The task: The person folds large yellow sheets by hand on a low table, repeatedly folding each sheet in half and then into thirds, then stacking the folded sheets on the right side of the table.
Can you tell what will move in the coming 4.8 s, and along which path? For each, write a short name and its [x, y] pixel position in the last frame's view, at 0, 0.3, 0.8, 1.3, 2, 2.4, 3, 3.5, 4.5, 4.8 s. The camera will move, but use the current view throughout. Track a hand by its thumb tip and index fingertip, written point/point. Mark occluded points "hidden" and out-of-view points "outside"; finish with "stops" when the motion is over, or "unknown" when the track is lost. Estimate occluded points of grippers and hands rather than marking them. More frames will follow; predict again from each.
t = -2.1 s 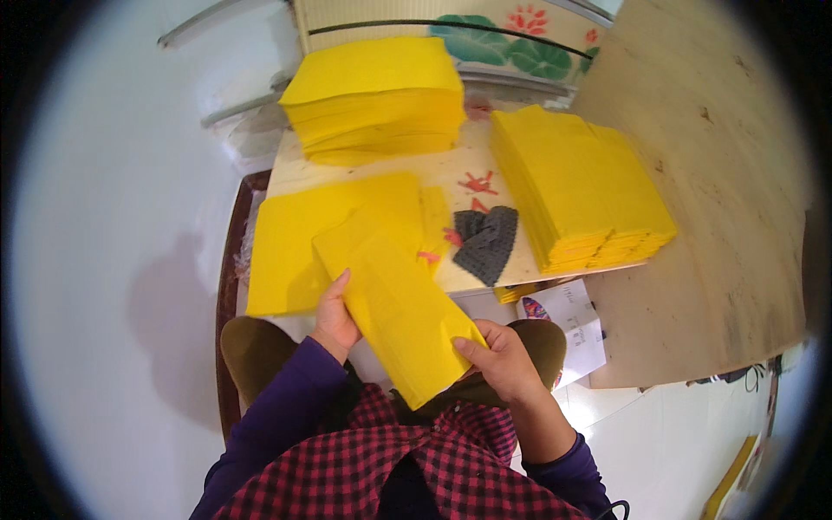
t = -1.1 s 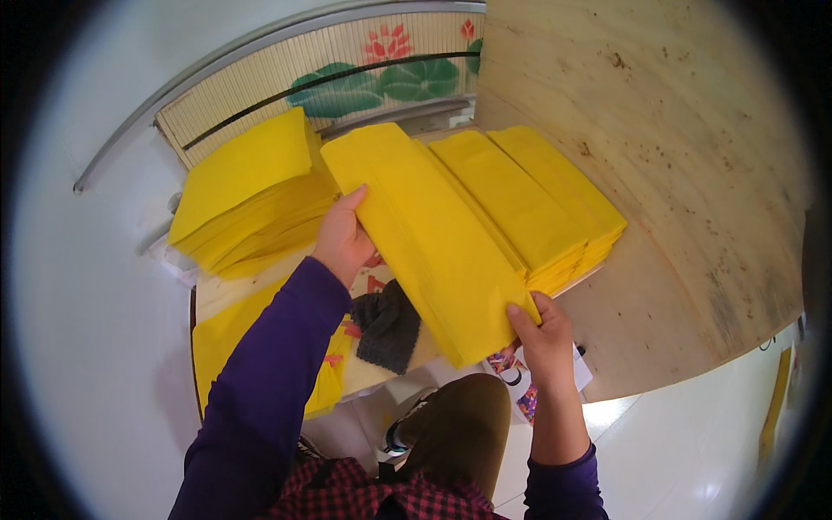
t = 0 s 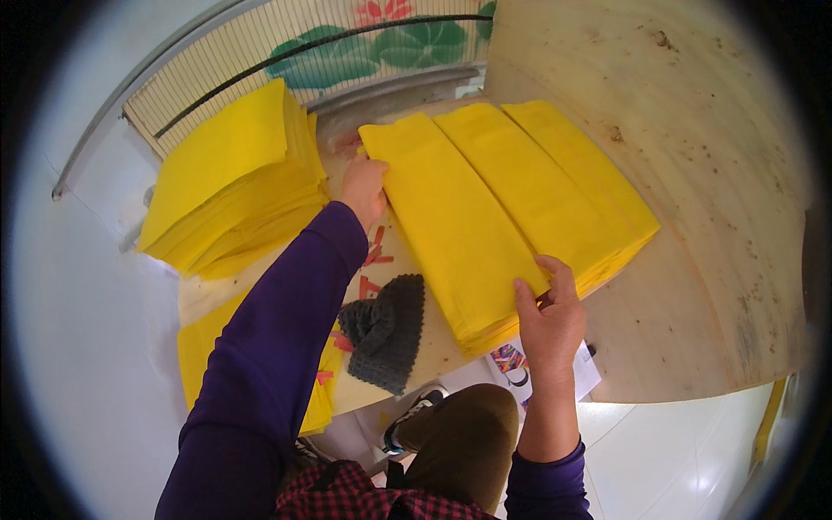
small red paper strip: [324, 377] [324, 377] [324, 377] [324, 377] [331, 367] [337, 359] [347, 350] [351, 350] hidden hidden
left hand: [387, 159]/[390, 143] [378, 164]/[365, 144] [365, 210]/[359, 188] [185, 373]/[181, 347] [202, 431]/[192, 411] [214, 429]/[202, 410] [214, 428]/[204, 409] [206, 428]/[199, 410] [200, 392]/[201, 383] [195, 370]/[195, 360]
right hand: [519, 284]/[540, 262] [523, 285]/[543, 266] [542, 280]/[560, 263] unknown

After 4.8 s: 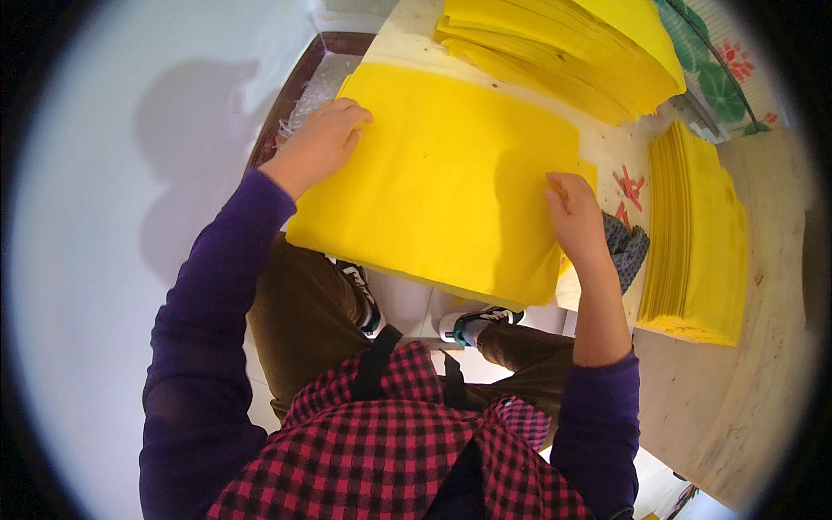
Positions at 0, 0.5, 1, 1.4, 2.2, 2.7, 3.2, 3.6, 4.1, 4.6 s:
left hand: [354, 132]/[363, 121] [346, 141]/[354, 133] [333, 154]/[346, 144] [333, 148]/[346, 139] [327, 158]/[339, 154] [322, 196]/[328, 179] [464, 226]/[483, 203] [530, 279]/[542, 217] [518, 282]/[535, 216] [507, 276]/[532, 221]
right hand: [551, 195]/[552, 177] [558, 204]/[555, 190] [556, 223]/[553, 209] [559, 219]/[554, 205] [551, 214]/[549, 202] [569, 237]/[567, 220] [553, 317]/[553, 306] [536, 317]/[537, 306] [529, 286]/[541, 252] [523, 282]/[525, 247]

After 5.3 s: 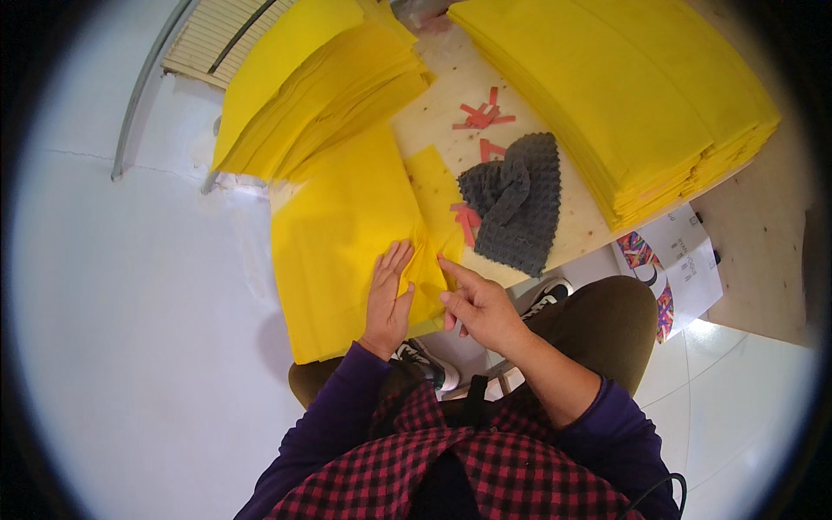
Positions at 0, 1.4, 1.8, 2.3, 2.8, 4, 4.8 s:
left hand: [411, 285]/[409, 248] [418, 287]/[410, 246] [436, 306]/[413, 244] [423, 290]/[416, 241] [411, 278]/[416, 241] [396, 269]/[396, 248] [403, 265]/[401, 239]
right hand: [443, 298]/[439, 261] [430, 304]/[435, 307] [425, 289]/[429, 305] [419, 271]/[429, 280] [455, 253]/[449, 240] [420, 251]/[389, 215] [414, 251]/[406, 239]

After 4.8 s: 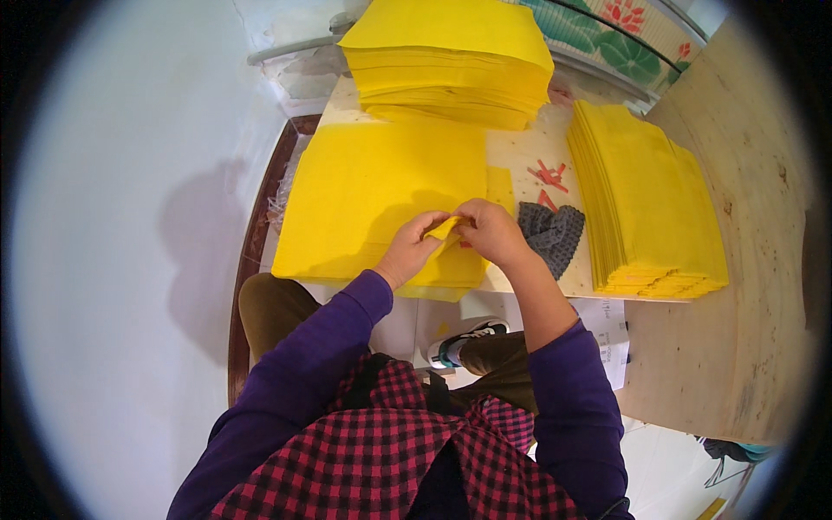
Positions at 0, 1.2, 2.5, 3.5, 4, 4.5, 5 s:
left hand: [443, 237]/[449, 217] [423, 217]/[433, 217] [423, 214]/[434, 214] [407, 209]/[428, 208] stops
right hand: [457, 232]/[453, 219] [531, 257]/[536, 245] [460, 227]/[463, 208] [441, 228]/[455, 210] [532, 230]/[535, 230] [531, 234]/[537, 234] [434, 222]/[453, 233]

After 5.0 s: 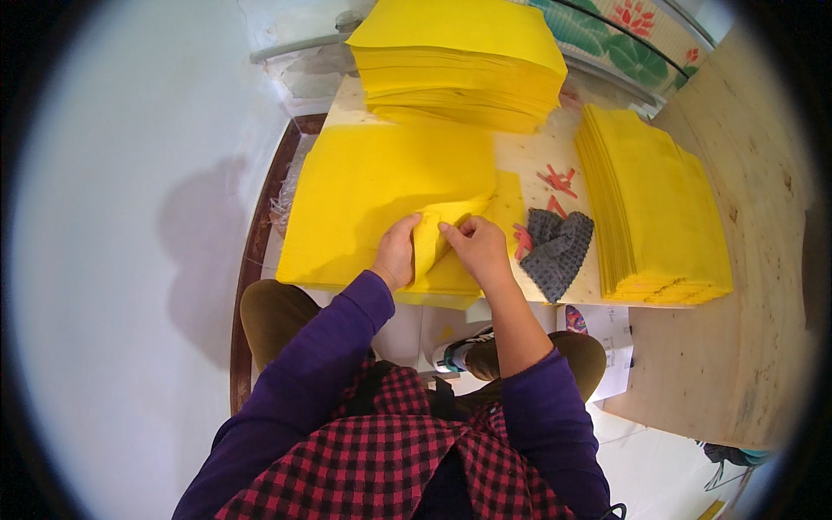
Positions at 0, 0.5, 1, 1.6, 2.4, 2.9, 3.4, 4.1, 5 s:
right hand: [443, 228]/[461, 238] [448, 227]/[460, 239] [451, 230]/[463, 234] [450, 237]/[461, 220] [435, 243]/[441, 226] [435, 237]/[442, 234] [447, 245]/[454, 242] [542, 249]/[544, 249] [555, 245]/[559, 244]

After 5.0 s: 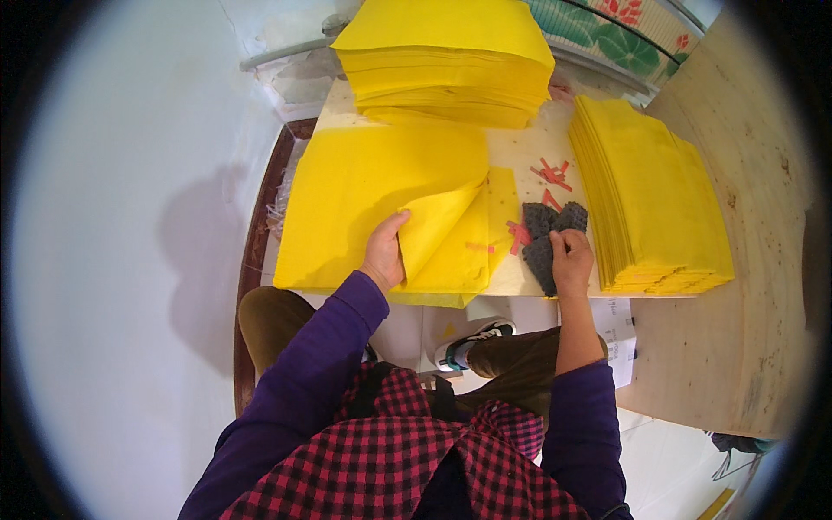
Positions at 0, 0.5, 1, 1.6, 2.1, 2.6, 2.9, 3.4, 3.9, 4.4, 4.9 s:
left hand: [405, 211]/[426, 207] [412, 213]/[431, 210] [405, 204]/[444, 208] [422, 226]/[439, 215] [311, 275]/[306, 230] [294, 248]/[291, 222] [293, 246]/[296, 238] [301, 250]/[297, 241] [301, 251]/[299, 244] [299, 254]/[298, 244] [301, 249]/[294, 218]
right hand: [552, 239]/[556, 237] [466, 221]/[458, 169] [490, 229]/[463, 213] [486, 242]/[467, 229] [478, 235]/[475, 217] [487, 227]/[488, 218] [488, 232]/[482, 222] [486, 245]/[488, 229] [486, 244]/[488, 229] [489, 246]/[491, 227] [492, 238]/[504, 205]

